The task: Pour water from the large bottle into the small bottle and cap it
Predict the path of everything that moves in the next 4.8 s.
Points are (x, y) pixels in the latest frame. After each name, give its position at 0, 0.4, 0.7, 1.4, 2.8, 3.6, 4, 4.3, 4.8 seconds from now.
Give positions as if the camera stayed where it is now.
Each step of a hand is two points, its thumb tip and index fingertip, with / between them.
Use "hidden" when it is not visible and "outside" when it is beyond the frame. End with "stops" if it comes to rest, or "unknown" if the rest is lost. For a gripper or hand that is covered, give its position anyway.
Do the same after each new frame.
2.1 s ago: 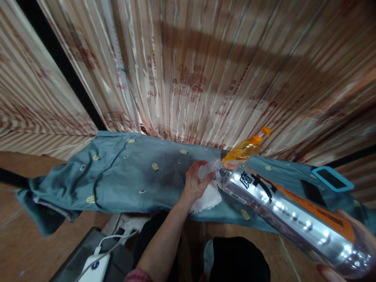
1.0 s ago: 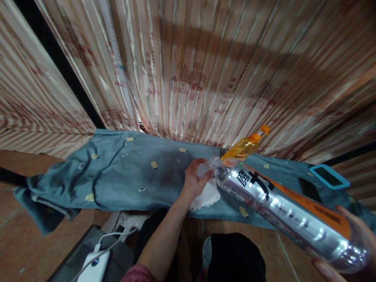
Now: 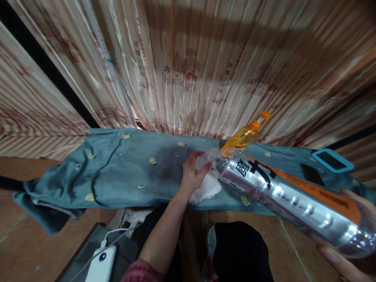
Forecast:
large clear bottle with silver and orange label: (294, 201) (294, 199) (289, 196) (283, 188) (290, 185) (295, 189) stops
right hand: (308, 233)/(346, 193) (302, 234)/(347, 194) (304, 232)/(343, 190) (304, 226)/(335, 184) (309, 220)/(339, 176) (311, 226)/(341, 174) stops

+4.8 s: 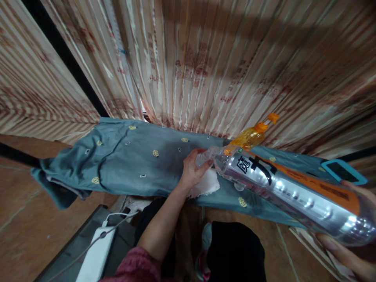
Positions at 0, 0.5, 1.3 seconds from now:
large clear bottle with silver and orange label: (293, 193) (289, 191) (284, 187)

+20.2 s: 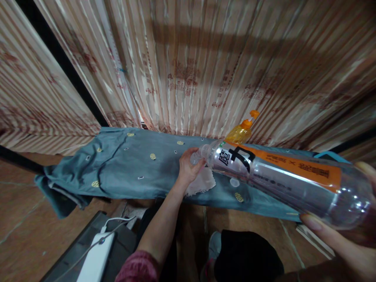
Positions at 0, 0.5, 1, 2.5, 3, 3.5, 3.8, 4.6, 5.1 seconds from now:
right hand: (292, 212)/(368, 169) (293, 212)/(366, 169) (292, 208)/(361, 169) (289, 209)/(362, 171) (289, 213)/(362, 168) (286, 220)/(361, 165) (288, 218)/(353, 163) (295, 219)/(370, 165) (289, 215)/(369, 161)

